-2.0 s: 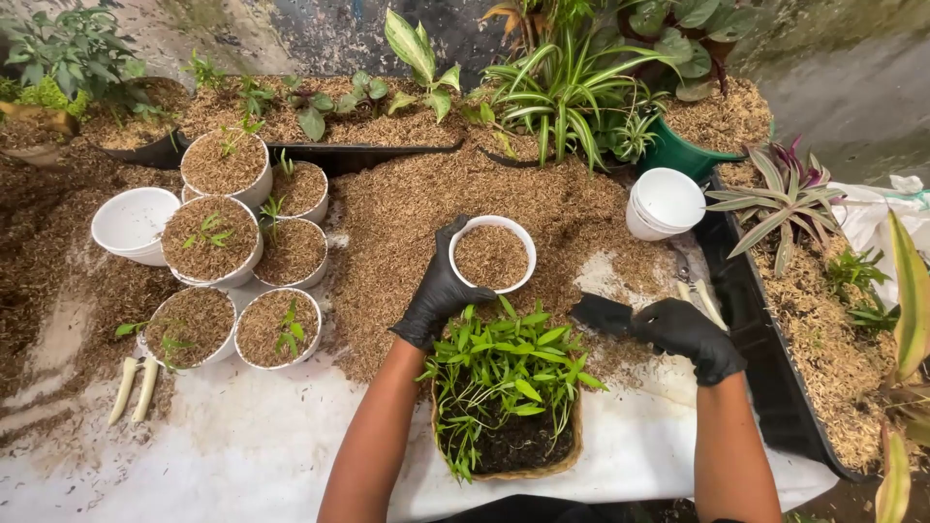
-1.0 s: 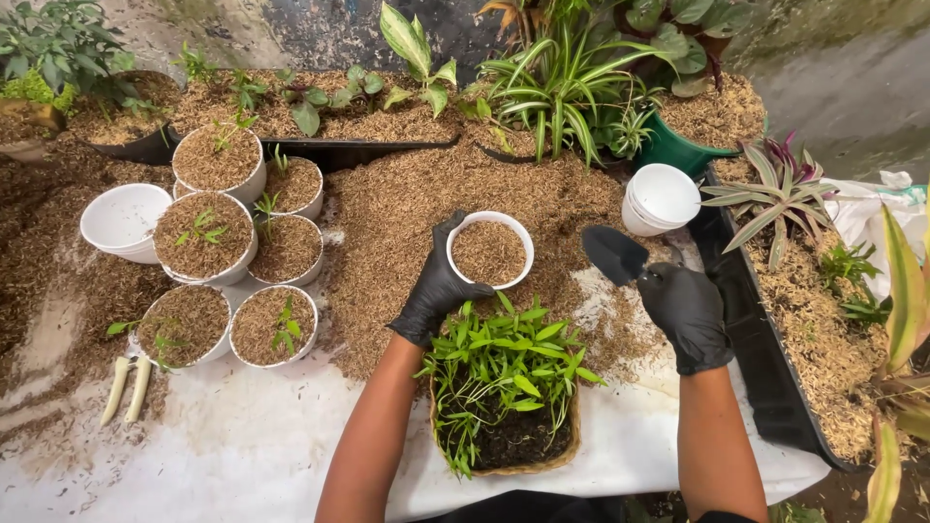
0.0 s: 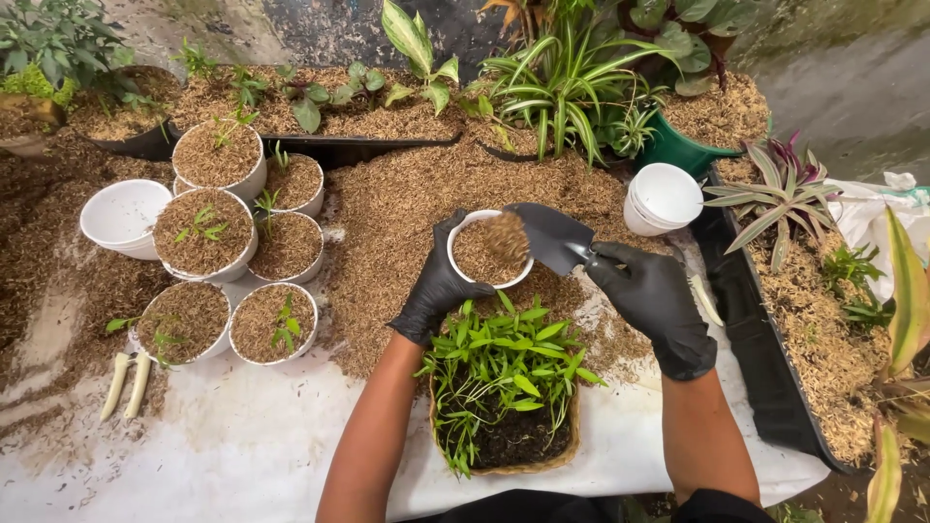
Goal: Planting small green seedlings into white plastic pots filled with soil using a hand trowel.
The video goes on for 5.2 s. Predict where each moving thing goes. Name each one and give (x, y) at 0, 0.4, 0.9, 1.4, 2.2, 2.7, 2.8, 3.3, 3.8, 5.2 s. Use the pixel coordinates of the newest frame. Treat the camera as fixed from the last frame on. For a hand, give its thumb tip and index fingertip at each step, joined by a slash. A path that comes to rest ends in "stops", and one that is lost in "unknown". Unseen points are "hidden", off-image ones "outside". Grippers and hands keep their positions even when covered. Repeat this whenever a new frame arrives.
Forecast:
black hand trowel: (570, 247) (634, 271) (623, 294) (582, 235) (621, 309) (587, 229) (603, 213) (627, 279) (620, 312) (525, 210)
right hand: (589, 265)/(594, 246) (641, 280)/(646, 271) (632, 302)/(638, 290) (601, 251)/(610, 229) (635, 326)/(634, 318) (608, 252)/(613, 230) (617, 241)/(627, 224) (635, 290)/(639, 283) (634, 321)/(625, 318) (491, 210)/(495, 194)

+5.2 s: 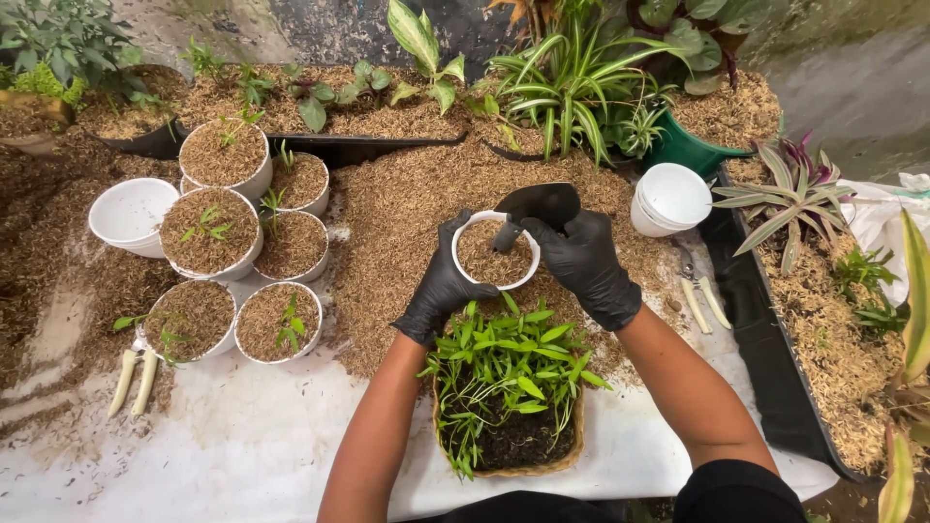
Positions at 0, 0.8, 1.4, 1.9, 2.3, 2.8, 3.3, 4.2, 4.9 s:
black hand trowel: (529, 212) (513, 188) (474, 200) (496, 176) (540, 169) (531, 204) (523, 221) (508, 207) (534, 174)
right hand: (494, 212)/(499, 196) (520, 207)/(522, 201) (479, 212)/(475, 203) (501, 189)/(497, 179) (550, 186)/(548, 185) (532, 216)/(531, 203) (517, 231)/(516, 216) (490, 213)/(483, 202) (546, 189)/(542, 191)

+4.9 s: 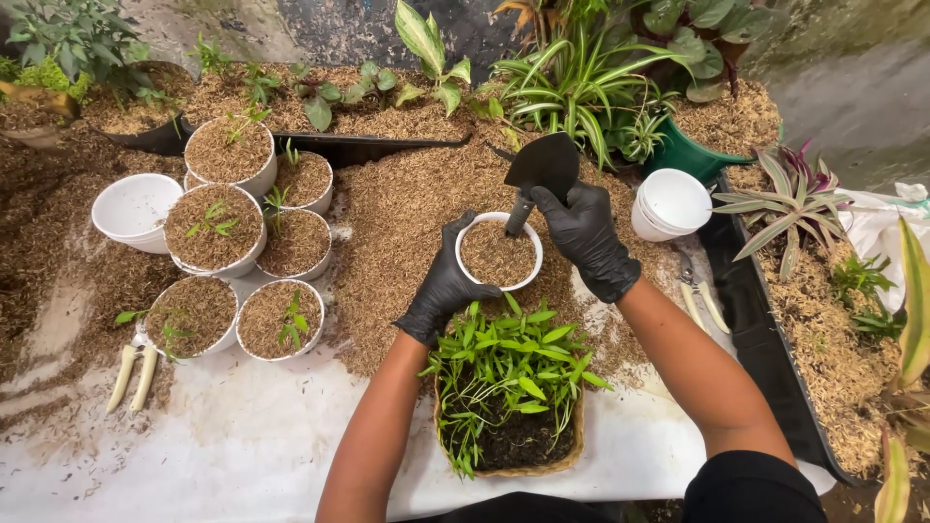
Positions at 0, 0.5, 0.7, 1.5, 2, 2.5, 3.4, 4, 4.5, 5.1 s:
black hand trowel: (538, 177) (525, 208) (520, 222) (562, 216) (568, 182) (583, 216) (551, 203) stops
right hand: (549, 192)/(546, 193) (525, 221)/(525, 216) (521, 234)/(519, 224) (563, 227)/(563, 217) (567, 199)/(564, 199) (595, 226)/(593, 220) (526, 247)/(510, 257) (496, 244)/(519, 258) (494, 238)/(522, 251) (484, 246)/(515, 260)

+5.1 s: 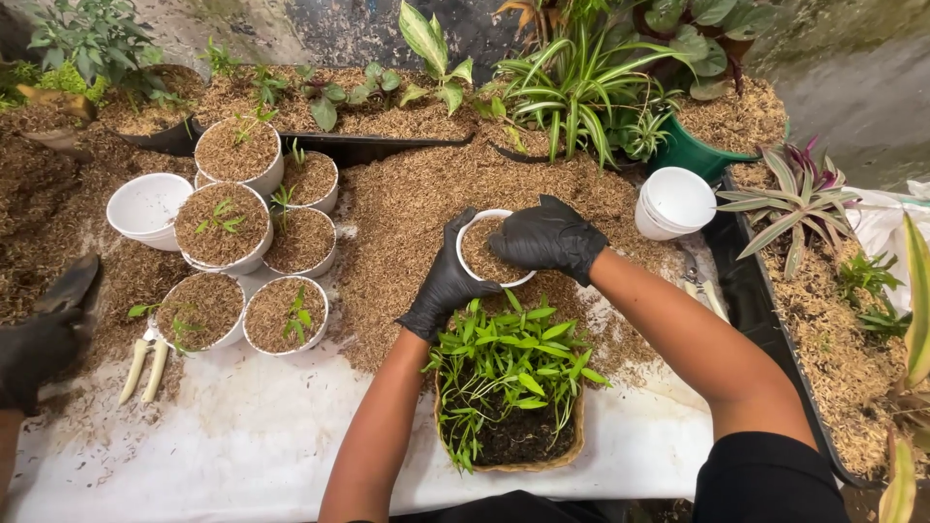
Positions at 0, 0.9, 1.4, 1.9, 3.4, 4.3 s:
left hand: (508, 296)/(472, 213) (477, 289)/(456, 208) (444, 255)/(431, 245) (513, 418)/(533, 412) (476, 448)/(457, 420) (434, 425)/(448, 407)
right hand: (484, 243)/(515, 258) (590, 251)/(590, 259) (665, 353)/(659, 337) (575, 439)/(559, 439) (472, 442)/(468, 453) (486, 418)/(480, 436)

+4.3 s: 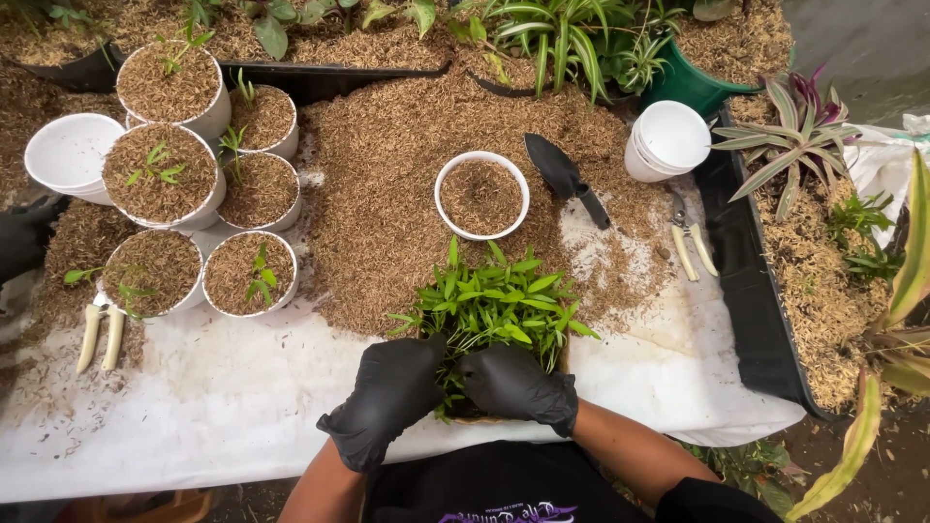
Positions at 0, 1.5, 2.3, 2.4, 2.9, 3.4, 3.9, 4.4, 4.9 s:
small green seedling: hidden hidden hidden hidden (468, 354) (473, 342) (472, 326) stops
left hand: (417, 384)/(430, 365) (427, 386)/(434, 365) (425, 385)/(433, 364) (425, 384)/(431, 365) (450, 365)/(454, 357) (502, 351)/(499, 334) (488, 330)/(496, 331) (495, 330)/(499, 328) (481, 327)/(473, 341)
right hand: (470, 374)/(464, 391) (474, 388)/(462, 393) (475, 385)/(483, 403) (477, 385)/(485, 404) (483, 375)/(511, 385) (499, 374)/(501, 379) (505, 384)/(493, 366) (489, 368)/(489, 359) (476, 398)/(469, 401)

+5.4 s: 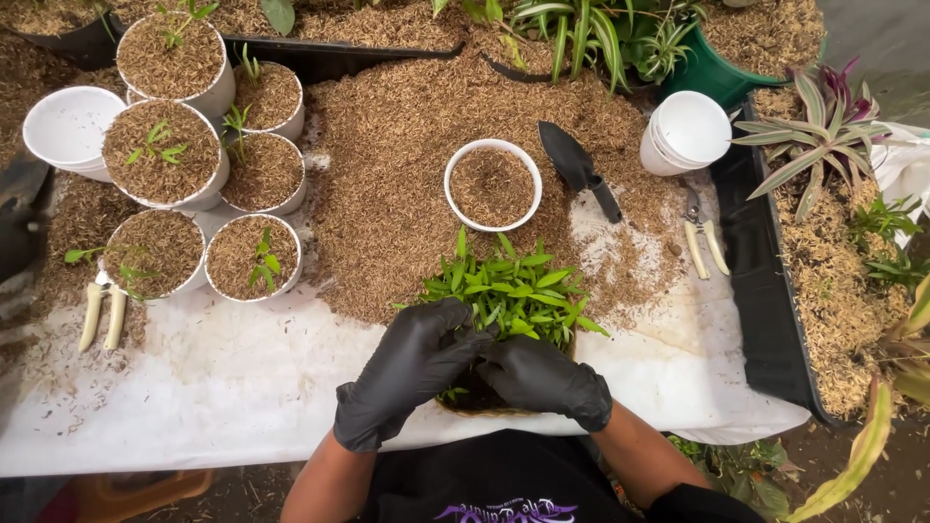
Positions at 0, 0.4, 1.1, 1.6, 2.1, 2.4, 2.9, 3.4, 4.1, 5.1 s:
small green seedling: (478, 321) (481, 321) (481, 324) (482, 325) (480, 323) (480, 324) (477, 298) (501, 160) stops
left hand: (486, 334)/(474, 341) (490, 331)/(478, 345) (488, 330)/(484, 339) (484, 333)/(479, 346) (486, 334)/(478, 344) (487, 334)/(478, 347) (486, 300)/(484, 309) (506, 184)/(498, 178) (509, 187)/(499, 191) (507, 182)/(497, 179)
right hand: (477, 368)/(469, 365) (462, 397)/(456, 383) (452, 390)/(461, 397) (473, 348)/(504, 379) (501, 380)/(485, 379) (491, 384)/(462, 371) (557, 374)/(532, 365) (563, 235)/(550, 217) (563, 205)/(558, 188) (613, 209)/(623, 185)

